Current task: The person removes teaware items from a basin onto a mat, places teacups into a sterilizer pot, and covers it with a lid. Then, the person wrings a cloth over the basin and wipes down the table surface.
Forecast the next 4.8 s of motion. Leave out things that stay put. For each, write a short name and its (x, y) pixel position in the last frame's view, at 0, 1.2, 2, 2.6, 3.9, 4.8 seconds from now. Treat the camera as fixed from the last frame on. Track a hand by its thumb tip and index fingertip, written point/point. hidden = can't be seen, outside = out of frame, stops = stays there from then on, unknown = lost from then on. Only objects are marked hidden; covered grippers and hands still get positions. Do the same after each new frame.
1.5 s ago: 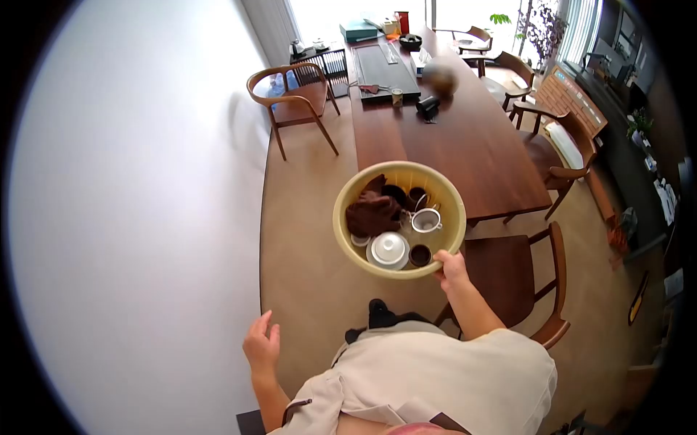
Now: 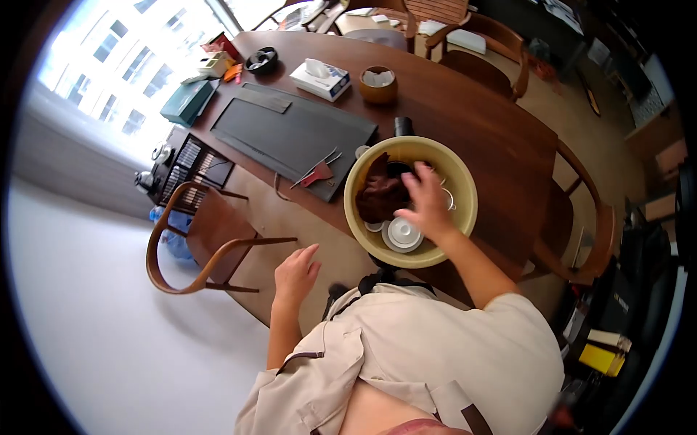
brown clay pitcher: hidden (397, 190) (397, 182) (352, 138) (273, 92) hidden
glass pitcher with metal strainer: (445, 200) (445, 200) (445, 200) (445, 200) (273, 63) (250, 77)
left hand: (318, 264)/(315, 245) (290, 247)/(290, 230) (212, 223)/(214, 212) (341, 146)/(356, 130) (266, 102)/(268, 105) (258, 116)/(260, 111)
right hand: (403, 209)/(408, 175) (475, 157)/(481, 152) (396, 193)/(395, 169) (358, 166)/(361, 136) (270, 65)/(270, 47) (252, 87)/(244, 71)

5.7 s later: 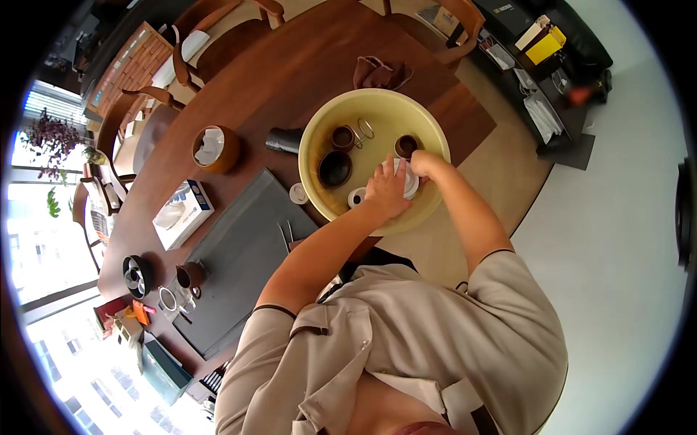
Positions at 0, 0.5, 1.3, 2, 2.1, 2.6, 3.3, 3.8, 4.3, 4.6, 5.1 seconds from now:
white lidded gaiwan with saucer: (404, 178) (400, 177) (182, 298) (185, 314) (183, 314) (173, 319) stops
coiled wire strainer stand: (363, 130) (363, 130) hidden hidden hidden hidden (369, 131) (242, 232) (216, 253) (224, 258) (224, 258)
brown clay teacup: (406, 146) (406, 146) (406, 146) (406, 146) (406, 146) (406, 146) (406, 146) (406, 146) (406, 146) (397, 142) (378, 135)
left hand: (408, 202)/(403, 159) (400, 196)/(386, 160) (192, 321)/(153, 297) (189, 328)/(166, 317) (191, 328)/(167, 316) (186, 320)/(161, 328) (199, 344)/(185, 351) (225, 352)/(214, 354) (251, 372)/(242, 372) (248, 366)/(241, 371) (254, 358)/(243, 360)
right hand: (415, 172)/(415, 174) (415, 170)/(415, 165) (191, 271)/(192, 271) (191, 291)/(192, 289) (188, 293)/(190, 290) (171, 198)/(167, 180) (365, 145)/(378, 120) (250, 248)/(231, 246) (233, 263)/(216, 263) (376, 143)/(390, 117) (376, 147)/(382, 122)

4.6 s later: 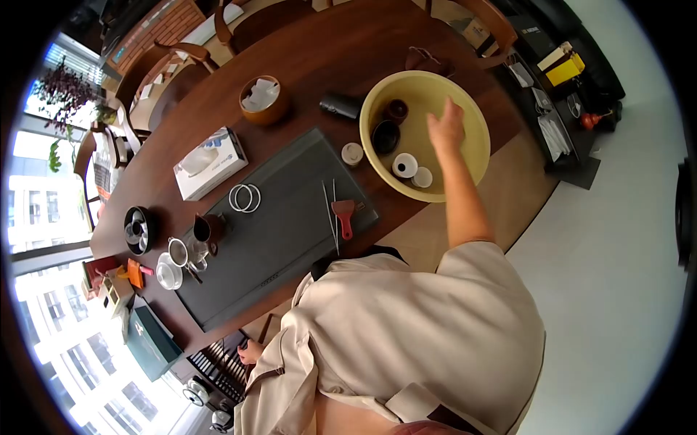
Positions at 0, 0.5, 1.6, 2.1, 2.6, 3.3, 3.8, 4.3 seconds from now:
brown clay teacup: (447, 125) (432, 109) (426, 115) (321, 127) (131, 225) (136, 228) stops
stacked brown clay teacups: (396, 110) (396, 110) (415, 119) (311, 132) (139, 228) (141, 228) stops
left hand: (247, 342)/(237, 347) (258, 332)/(245, 334) (283, 345)/(272, 343) (218, 345)/(210, 344) (145, 242)/(145, 245) (149, 230)/(151, 223) (147, 232)/(148, 232) (143, 242)/(136, 227)
right hand: (431, 115)/(447, 94) (428, 119)/(436, 98) (426, 110)/(416, 110) (327, 114)/(303, 114) (132, 222)/(131, 222) (138, 225)/(135, 224) stops

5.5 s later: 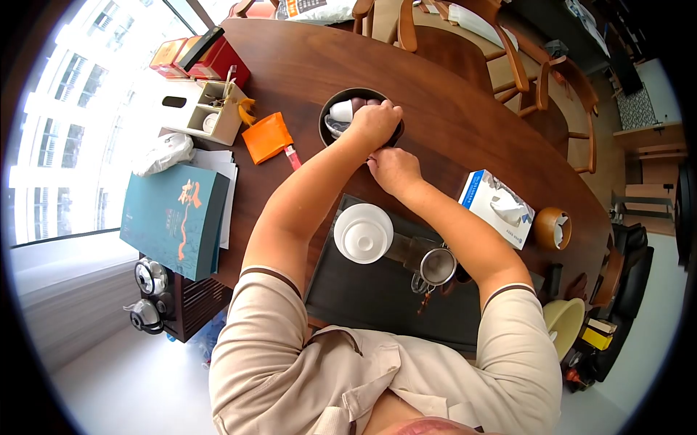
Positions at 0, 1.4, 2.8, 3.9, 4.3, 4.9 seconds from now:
stacked white teacups: (532, 342) (532, 342) hidden (395, 136) (329, 110) (342, 93)
left hand: (385, 124)/(388, 116) (402, 102)/(410, 71) (400, 202)/(403, 170) (307, 226)/(300, 209) (335, 138)/(333, 136) (335, 117)/(339, 112)
right hand: (373, 162)/(373, 160) (555, 334)/(560, 332) (528, 325)/(534, 316) (397, 145)/(404, 120) (333, 121)/(337, 99) (344, 103)/(349, 84)

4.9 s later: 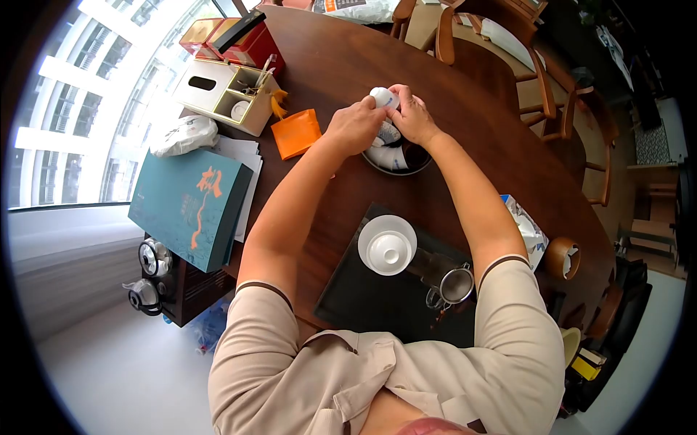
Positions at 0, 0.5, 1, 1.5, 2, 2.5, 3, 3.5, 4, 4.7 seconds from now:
small dark brown teacup: (538, 342) (538, 342) (538, 342) (538, 342) (538, 342) (551, 348) (558, 226) (404, 139) hidden hidden
stacked white teacups: (383, 99) (369, 123) (371, 131) (372, 117) (372, 117) (372, 117) (372, 117) hidden hidden hidden
blue and white patterned tea bowl: (387, 133) (355, 174) (359, 185) (376, 148) (486, 125) (441, 179) (367, 253) (375, 139) (395, 125) (387, 114)
left hand: (375, 123)/(379, 118) (336, 166)/(337, 166) (341, 176)/(342, 174) (335, 139)/(345, 131) (468, 123)/(442, 108) (421, 178)/(397, 144) (358, 251)/(345, 230) (368, 133)/(366, 128) (386, 114)/(383, 122) (448, 81)/(419, 68)
right hand: (385, 109)/(391, 90) (375, 135)/(375, 113) (379, 126)/(371, 121) (603, 253)/(611, 240) (541, 348)/(546, 345) (548, 350)/(554, 349) (546, 231)/(564, 203) (389, 156)/(399, 124) (449, 165)/(458, 136) (551, 342)/(557, 342)

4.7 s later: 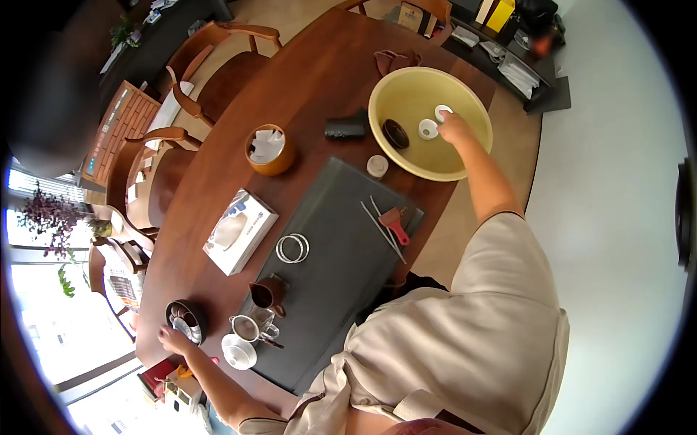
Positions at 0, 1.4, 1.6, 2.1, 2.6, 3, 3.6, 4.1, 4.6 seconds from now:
dark glazed tea bowl: (395, 134) (368, 254) (304, 356) (219, 401) (196, 362) (193, 335) (192, 327) (192, 331) (193, 336)
white porcelain tea funnel: (428, 129) (372, 189) (325, 284) (288, 308) (304, 315) (300, 309) (288, 310) (298, 309) (321, 272)
left hand: (161, 322)/(162, 329) (364, 290)/(357, 282) (318, 378)/(309, 374) (233, 409)/(229, 408) (206, 368)/(203, 366) (189, 348)/(190, 345) (189, 336)/(191, 335) (192, 342)/(193, 340) (258, 410)/(254, 408)
right hand: (438, 127)/(442, 112) (375, 206)/(362, 173) (335, 297)/(308, 281) (280, 301)/(279, 313) (299, 313)/(296, 313) (296, 308)/(294, 305) (284, 310)/(282, 305) (302, 323)/(284, 295) (322, 273)/(316, 271)

